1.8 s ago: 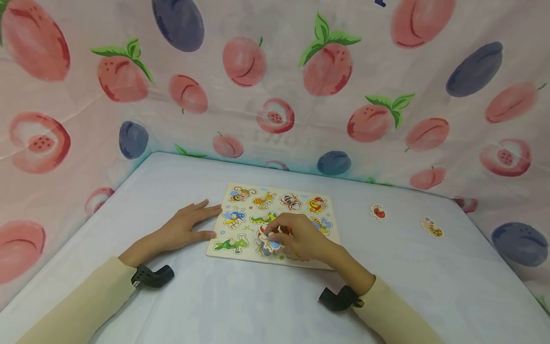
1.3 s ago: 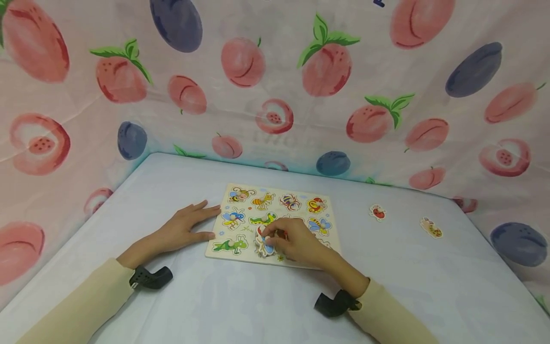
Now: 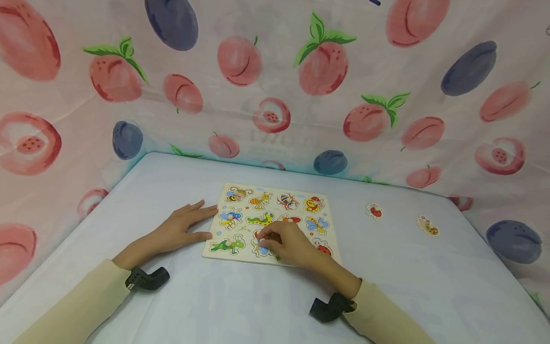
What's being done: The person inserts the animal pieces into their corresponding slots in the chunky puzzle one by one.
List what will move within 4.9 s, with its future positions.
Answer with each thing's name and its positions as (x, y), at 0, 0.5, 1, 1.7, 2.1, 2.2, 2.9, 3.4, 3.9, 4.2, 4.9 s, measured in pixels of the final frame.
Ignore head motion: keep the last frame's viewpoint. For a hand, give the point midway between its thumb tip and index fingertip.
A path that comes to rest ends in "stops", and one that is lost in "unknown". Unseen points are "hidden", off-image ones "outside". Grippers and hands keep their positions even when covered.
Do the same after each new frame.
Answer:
right hand: (261, 242) (260, 241) (261, 242) (264, 237) (272, 227) (274, 225) (312, 200) (334, 191) (355, 186) (369, 184) (399, 187)

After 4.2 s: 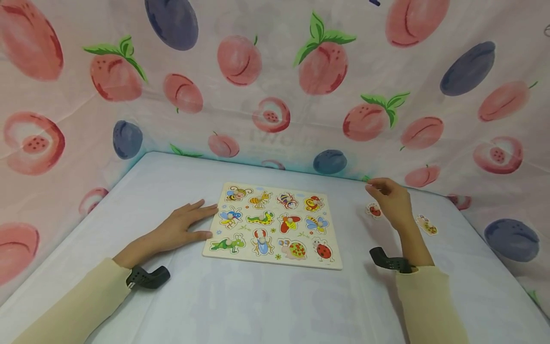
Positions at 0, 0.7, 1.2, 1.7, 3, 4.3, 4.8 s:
snail puzzle piece: (428, 225) (428, 225) (428, 225) (428, 225) (425, 225) (412, 212) (401, 202)
right hand: (368, 184) (398, 187) (418, 193) (427, 208) (430, 223) (417, 208) (405, 200)

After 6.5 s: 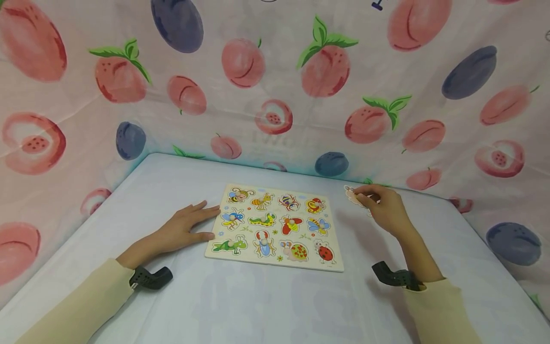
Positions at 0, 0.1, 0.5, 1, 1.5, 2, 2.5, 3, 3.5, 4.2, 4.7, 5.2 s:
snail puzzle piece: (352, 195) (348, 196) (338, 200) (327, 204) (317, 212) (306, 223) (297, 234) (294, 243) (293, 249) stops
right hand: (357, 194) (353, 195) (343, 198) (332, 204) (320, 211) (309, 222) (299, 233) (295, 240) (294, 247) (294, 251) stops

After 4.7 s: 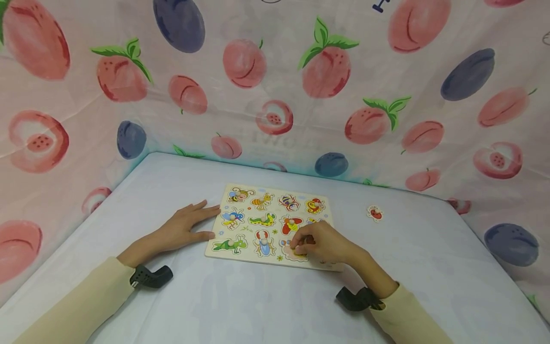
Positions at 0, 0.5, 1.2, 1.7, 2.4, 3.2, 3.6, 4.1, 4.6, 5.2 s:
right hand: (295, 251) (295, 251) (295, 253) (295, 252) (298, 250) (330, 223) (346, 215) (361, 209) (376, 206) (379, 208)

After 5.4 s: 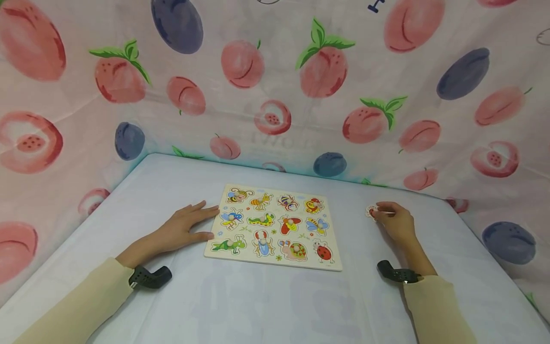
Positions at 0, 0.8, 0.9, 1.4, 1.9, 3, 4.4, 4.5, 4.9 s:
red ladybug puzzle piece: (373, 212) (373, 212) (374, 212) (373, 213) (371, 212) (359, 209) (336, 217) (335, 220) (333, 229)
right hand: (377, 208) (375, 209) (375, 209) (374, 209) (374, 208) (360, 205) (334, 215) (333, 218) (332, 228)

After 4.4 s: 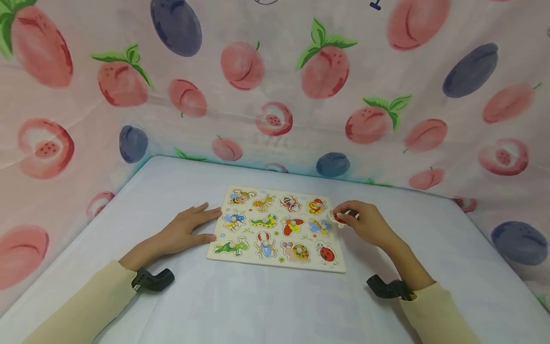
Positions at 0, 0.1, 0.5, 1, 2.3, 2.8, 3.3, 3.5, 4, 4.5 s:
red ladybug puzzle piece: (338, 218) (337, 221) (335, 230) (331, 237) (327, 250) stops
right hand: (337, 215) (336, 219) (335, 229) (331, 236) (325, 248) stops

